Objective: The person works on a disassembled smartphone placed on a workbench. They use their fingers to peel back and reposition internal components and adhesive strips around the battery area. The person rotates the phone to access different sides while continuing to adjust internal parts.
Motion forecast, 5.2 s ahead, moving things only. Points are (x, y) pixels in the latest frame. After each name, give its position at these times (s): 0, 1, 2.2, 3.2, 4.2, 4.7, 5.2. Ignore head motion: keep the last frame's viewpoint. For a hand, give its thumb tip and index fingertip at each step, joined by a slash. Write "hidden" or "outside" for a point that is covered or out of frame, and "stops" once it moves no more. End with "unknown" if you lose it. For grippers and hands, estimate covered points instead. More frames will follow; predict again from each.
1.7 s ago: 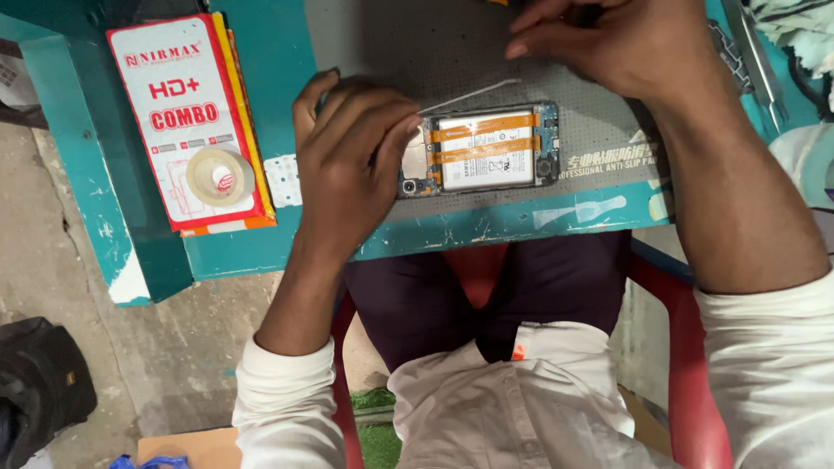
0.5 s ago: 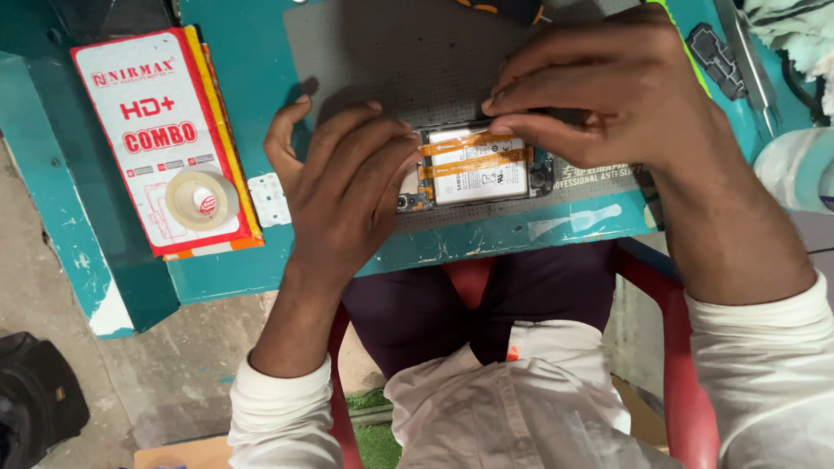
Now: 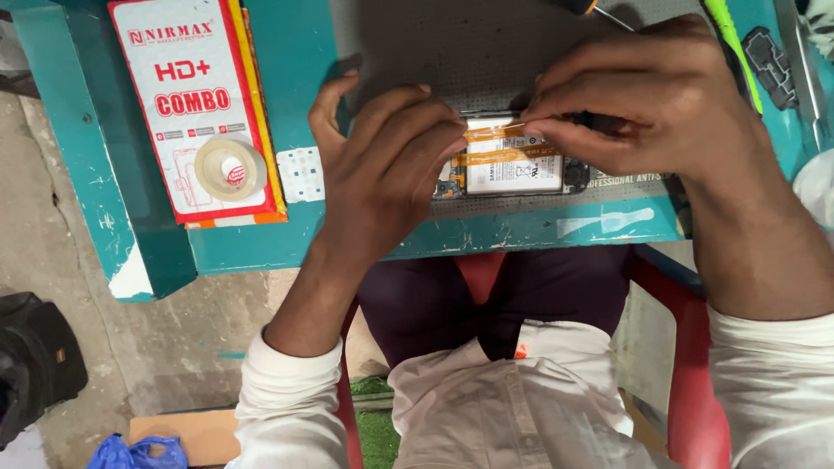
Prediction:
thin white antenna cable: (502, 126) (482, 119) (489, 117) (493, 116) (505, 116) (502, 118) hidden
left hand: (466, 137)/(456, 132) (410, 125)/(417, 106) (393, 134)/(421, 112) (416, 141)/(421, 129) (408, 157)/(428, 142) (424, 170)/(429, 144) (422, 165)/(429, 146)
right hand: (534, 125)/(543, 109) (543, 108)/(553, 96) (542, 111)/(555, 98) (540, 108)/(552, 97) (551, 113)/(564, 98) (538, 124)/(520, 94) (508, 141)/(484, 130)

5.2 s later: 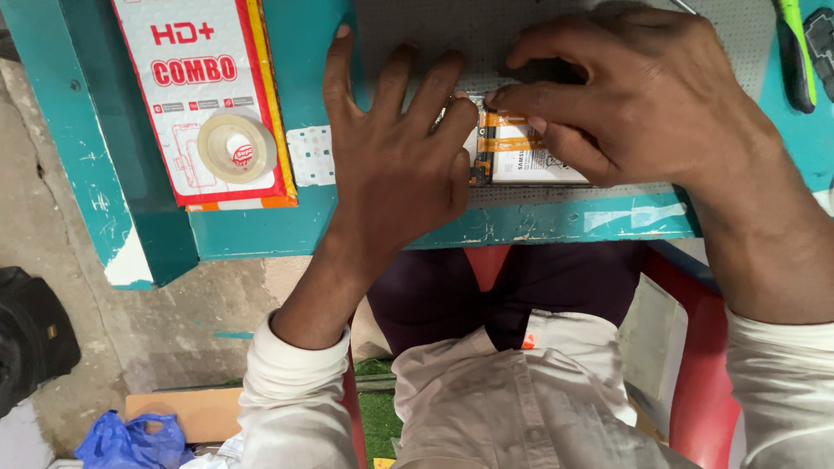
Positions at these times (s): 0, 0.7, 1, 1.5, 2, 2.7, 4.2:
thin white antenna cable: hidden hidden hidden hidden hidden (526, 98) (563, 99)
left hand: (442, 143)/(451, 123) (438, 144)/(451, 123) (443, 144)/(448, 124) (436, 138)/(450, 123) (437, 139)/(450, 130) (438, 127)/(450, 123) (440, 122)/(455, 127)
right hand: (538, 121)/(513, 107) (541, 119)/(515, 106) (535, 121)/(518, 98) (520, 119)/(498, 89) (537, 123)/(511, 101) (582, 120)/(568, 115) (695, 122)/(662, 93)

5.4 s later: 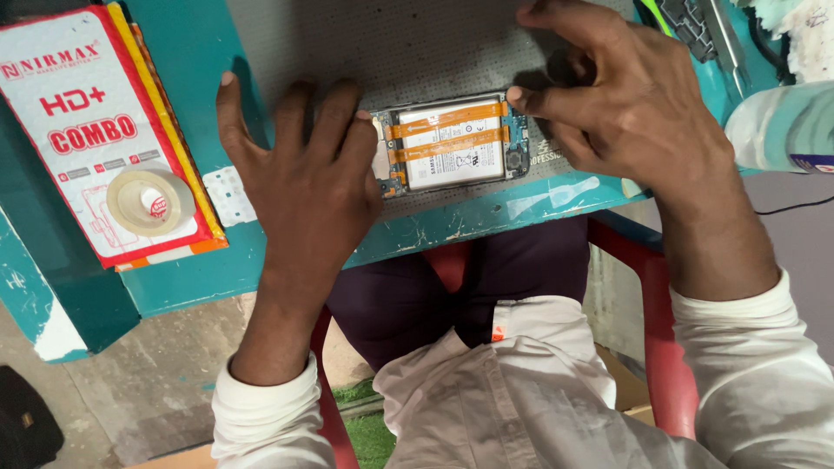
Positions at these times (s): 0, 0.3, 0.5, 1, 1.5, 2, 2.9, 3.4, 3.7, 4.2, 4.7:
thin white antenna cable: (446, 103) (441, 105) (448, 103) (456, 102) (455, 104) (458, 105) (460, 103) (462, 102) stops
left hand: (334, 145)/(352, 140) (336, 147)/(353, 145) (338, 151)/(355, 147) (349, 160)/(361, 149) (346, 145)/(361, 145) stops
right hand: (539, 97)/(529, 99) (546, 105)/(524, 100) (548, 64)/(541, 45) (537, 90)/(529, 79) (533, 99)/(523, 83) (535, 101)/(527, 83) (530, 101)/(530, 82) (529, 99)/(536, 80) (528, 100)/(537, 79) (533, 98)/(539, 78) (547, 96)/(544, 80)

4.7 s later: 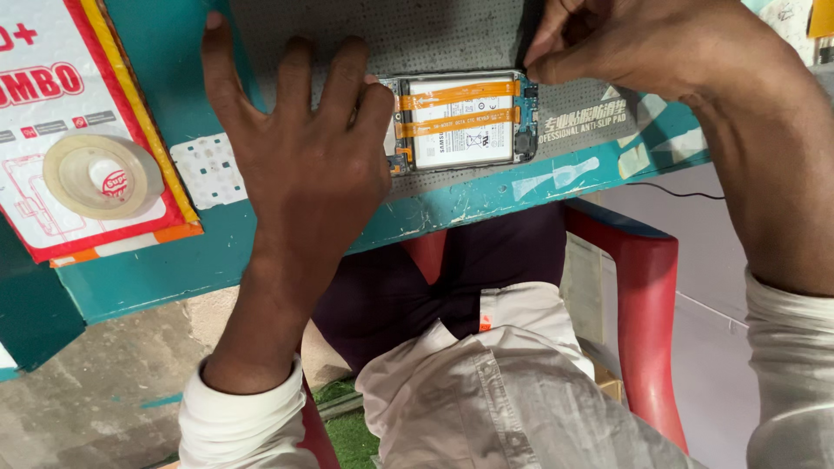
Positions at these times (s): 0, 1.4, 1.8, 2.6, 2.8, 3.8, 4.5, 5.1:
opened smartphone with exposed battery: (450, 122) (450, 122) (450, 122) (450, 122) (450, 122) (442, 125) (419, 120) (423, 121)
left hand: (331, 123)/(349, 117) (337, 121)/(350, 111) (337, 122)/(349, 115) (338, 123)/(348, 115) (335, 123)/(349, 114) (331, 129)/(351, 103) (317, 109)/(311, 73) (321, 116)/(313, 73)
right hand: (539, 74)/(536, 58) (556, 65)/(554, 56) (545, 80)/(536, 65) (557, 65)/(550, 57) (553, 69)/(546, 57) (435, 21)/(418, 17) (381, 78)/(365, 69) (382, 69)/(367, 72)

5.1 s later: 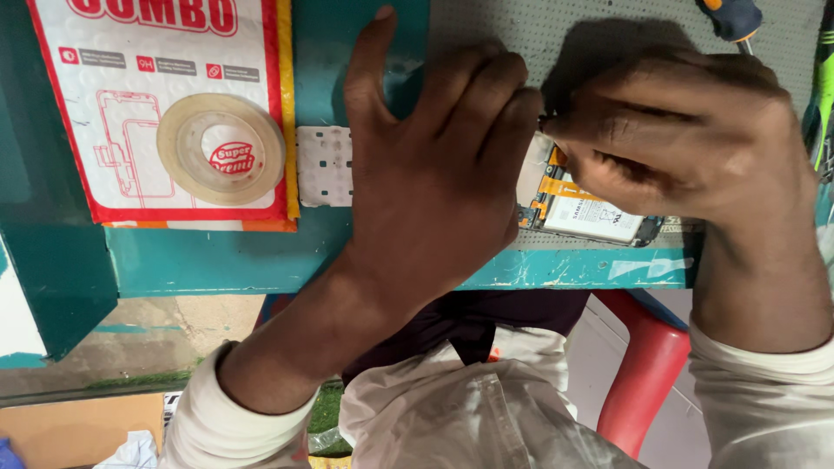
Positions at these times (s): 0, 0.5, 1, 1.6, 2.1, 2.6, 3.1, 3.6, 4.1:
left hand: (490, 147)/(514, 103) (485, 155)/(516, 109) (488, 151)/(515, 109) (501, 159)/(517, 131) (505, 166)/(521, 131) (492, 154)/(525, 119) (500, 164)/(517, 120) (528, 169)/(531, 112) (507, 168)/(534, 117)
right hand: (572, 118)/(561, 118) (579, 116)/(569, 122) (580, 121)/(563, 124) (569, 123)/(568, 120) (565, 127)/(564, 111) (567, 111)/(566, 96) (577, 103)/(571, 104) (579, 102)/(574, 97) (587, 102)/(581, 100)

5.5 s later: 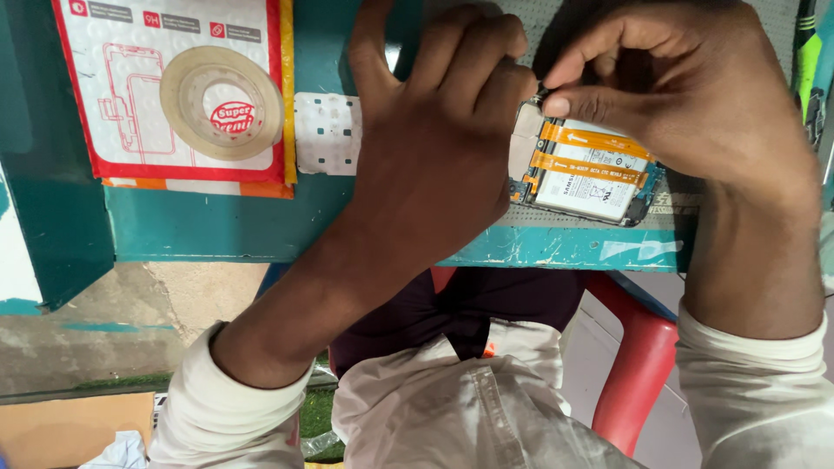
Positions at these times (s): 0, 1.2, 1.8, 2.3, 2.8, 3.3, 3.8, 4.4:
opened smartphone with exposed battery: (576, 162) (587, 161) (602, 161) (587, 166) (586, 162) stops
left hand: (496, 119)/(512, 88) (491, 134)/(520, 87) (486, 122)/(529, 93) stops
right hand: (546, 96)/(557, 77) (612, 101)/(610, 77) (687, 165)/(673, 112) (685, 141)/(686, 110) (689, 142)/(687, 110) (685, 138)/(683, 109) (674, 145)/(677, 108) (684, 139)/(681, 104)

